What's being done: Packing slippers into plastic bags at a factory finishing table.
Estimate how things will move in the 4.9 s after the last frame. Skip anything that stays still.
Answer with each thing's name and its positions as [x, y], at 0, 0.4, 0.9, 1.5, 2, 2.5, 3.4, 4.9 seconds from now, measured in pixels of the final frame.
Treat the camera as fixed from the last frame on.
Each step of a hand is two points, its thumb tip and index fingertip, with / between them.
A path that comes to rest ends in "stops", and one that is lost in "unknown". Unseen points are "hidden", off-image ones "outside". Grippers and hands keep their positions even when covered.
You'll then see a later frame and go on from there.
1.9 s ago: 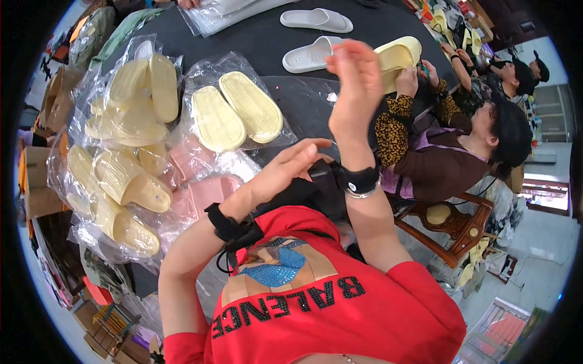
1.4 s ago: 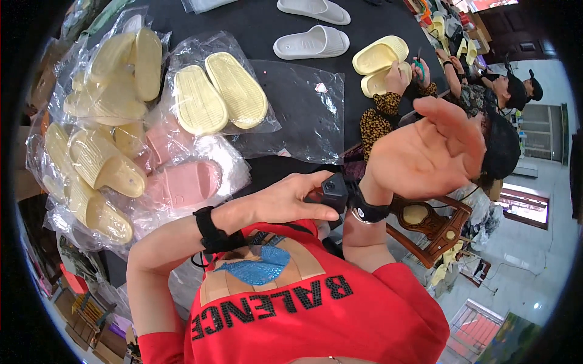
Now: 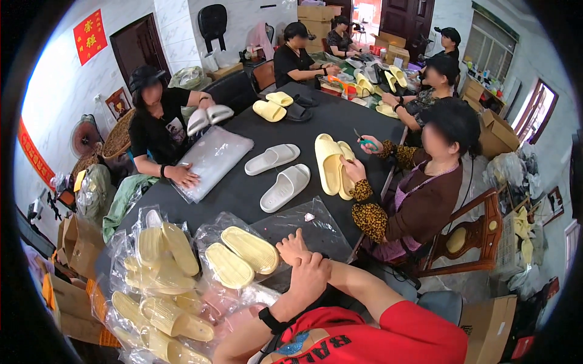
left hand: [330, 269]/[324, 265] [330, 267]/[331, 260] [331, 285]/[335, 271] [330, 290]/[334, 278] [325, 282]/[322, 280] [331, 279]/[326, 277] [346, 288]/[349, 279] [282, 266]/[282, 255]
right hand: [283, 250]/[283, 247] [279, 227]/[280, 224] [305, 217]/[306, 215] [287, 214]/[286, 211] [255, 259]/[255, 256] [254, 273]/[252, 269] [269, 229]/[268, 226] [260, 227]/[257, 221]

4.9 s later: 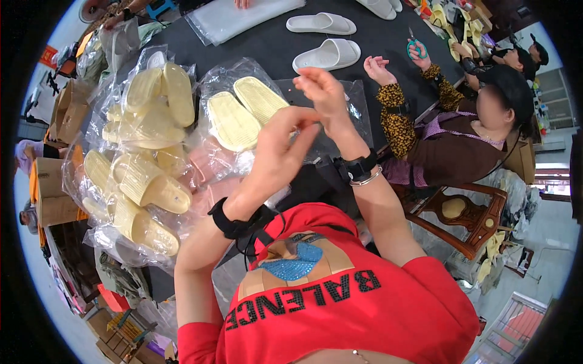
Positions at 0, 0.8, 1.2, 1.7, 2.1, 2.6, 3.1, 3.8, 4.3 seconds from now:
left hand: [319, 137]/[325, 121] [339, 171]/[343, 164] [340, 170]/[340, 158] [344, 201]/[353, 183] [263, 166]/[267, 155] [235, 162]/[236, 155] [249, 162]/[250, 153] [265, 185]/[266, 174] [264, 183]/[266, 172]
right hand: [301, 80]/[298, 72] [318, 79]/[316, 73] [325, 69]/[324, 65] [335, 82]/[334, 77] [335, 138]/[340, 122] [324, 149]/[331, 133] [317, 154]/[323, 136] [315, 158]/[322, 139] [313, 150]/[314, 133]

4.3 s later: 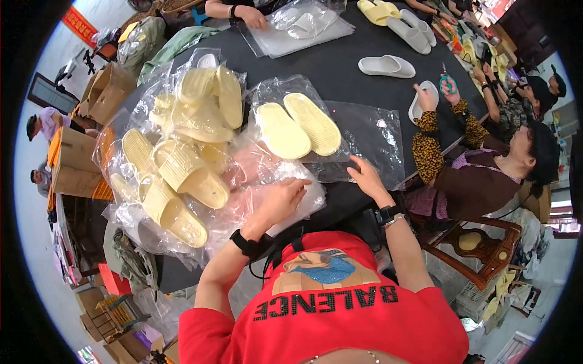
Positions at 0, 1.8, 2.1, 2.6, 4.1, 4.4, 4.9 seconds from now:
pair of yellow slippers: [298, 127] [339, 160] [337, 160] [334, 161] [324, 145] [326, 149] [250, 84]
clear plastic bag: [297, 121] [336, 156] [333, 156] [328, 153] [353, 153] [360, 146] [351, 142]
left hand: [303, 194]/[307, 184] [283, 137]/[271, 130] [285, 115]/[273, 118] [263, 104]/[263, 106] [322, 145]/[324, 141] [327, 151]/[329, 143] [249, 77]/[246, 72]
right hand: [349, 171]/[351, 156] [379, 179]/[382, 175] [385, 181]/[383, 185] [386, 189]/[383, 189] [405, 190]/[407, 188] [375, 174]/[386, 158] [360, 177]/[378, 157]

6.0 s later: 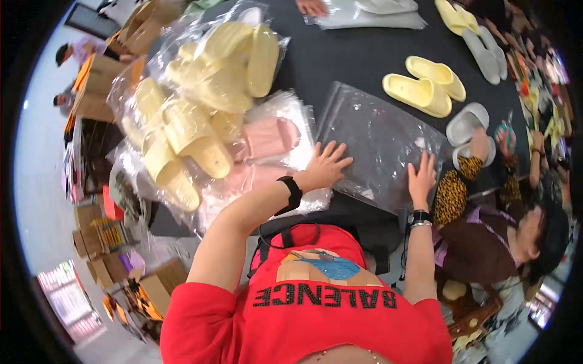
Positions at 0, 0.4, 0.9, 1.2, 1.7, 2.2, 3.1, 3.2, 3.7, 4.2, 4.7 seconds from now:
clear plastic bag: [380, 148] [380, 148] [380, 148] [380, 148] [380, 148] [380, 148] [378, 149] [378, 148] [379, 145] [375, 162] [370, 170]
clear plastic bag: [380, 148] [380, 148] [380, 148] [380, 148] [380, 148] [380, 148] [378, 149] [377, 148] [379, 145] [375, 163] [370, 170]
bagged pair of pink slippers: [260, 161] [266, 167] [269, 163] [259, 156] [222, 112] [215, 126] [267, 159] [268, 158] [269, 153] [242, 116] [328, 69]
left hand: [340, 177]/[349, 158] [262, 166]/[260, 154] [269, 168]/[253, 146] [250, 149]/[250, 135] [205, 108]/[206, 95] [194, 116]/[202, 108] [256, 162]/[253, 144] [263, 162]/[252, 140] [265, 150]/[255, 135] [219, 118]/[223, 111] [304, 68]/[303, 58]
right hand: [410, 165]/[423, 151] [418, 170]/[427, 159] [391, 182]/[402, 168] [412, 190]/[424, 178] [411, 199]/[427, 191] [416, 196]/[428, 189] [415, 189]/[433, 183] [416, 186]/[431, 183] [415, 188]/[417, 182] [408, 206]/[409, 200] [404, 211]/[404, 208]

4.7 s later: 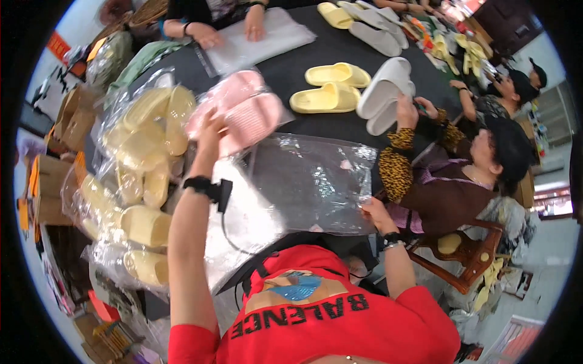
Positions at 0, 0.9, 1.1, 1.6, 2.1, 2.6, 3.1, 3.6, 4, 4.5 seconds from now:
clear plastic bag: [312, 184] [317, 205] [277, 245] [200, 242] [221, 224] [209, 231] [225, 231] [209, 239] stops
clear plastic bag: [312, 184] [336, 188] [319, 208] [229, 213] [234, 212] [220, 220] [235, 225] hidden hidden hidden
bagged pair of pink slippers: [239, 112] [232, 122] stops
pair of yellow slippers: [146, 246] [154, 260] [153, 260] [145, 255] [137, 256] [127, 196] [230, 168] [227, 173] stops
clear plastic bag: [143, 248] [155, 261] [155, 262] [145, 256] [135, 256] [128, 195] [230, 168] [228, 175] stops
left hand: [222, 118]/[218, 109] [175, 260]/[146, 255] [166, 255]/[141, 249] [174, 260]/[150, 252] [135, 262]/[113, 261] [105, 196]/[81, 165] [219, 149]/[209, 120] [202, 269]/[188, 256] [179, 267]/[166, 261] [233, 262]/[216, 248]
right hand: [361, 205]/[360, 202] [392, 175]/[388, 161] [369, 188]/[362, 172] [302, 201]/[294, 199] [307, 182]/[303, 179] [276, 196]/[271, 194] [272, 208]/[270, 207] [273, 205]/[275, 199] [259, 204]/[259, 194] [271, 204]/[270, 182]

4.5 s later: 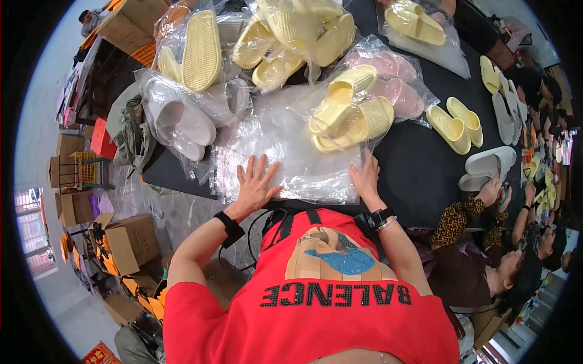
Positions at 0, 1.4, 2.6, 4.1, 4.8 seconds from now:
pair of yellow slippers: [350, 112] [350, 112] [354, 117] [328, 147] [307, 141]
clear plastic bag: [350, 114] [350, 114] [354, 117] [323, 148] [316, 148]
left hand: [280, 188]/[276, 164] [289, 207]/[307, 189] [352, 119]/[358, 110] [320, 154]/[329, 143] [303, 148]/[308, 141]
right hand: [352, 167]/[366, 150] [349, 199]/[354, 174] [379, 158]/[380, 146] [369, 192]/[368, 192] [381, 182]/[374, 189]

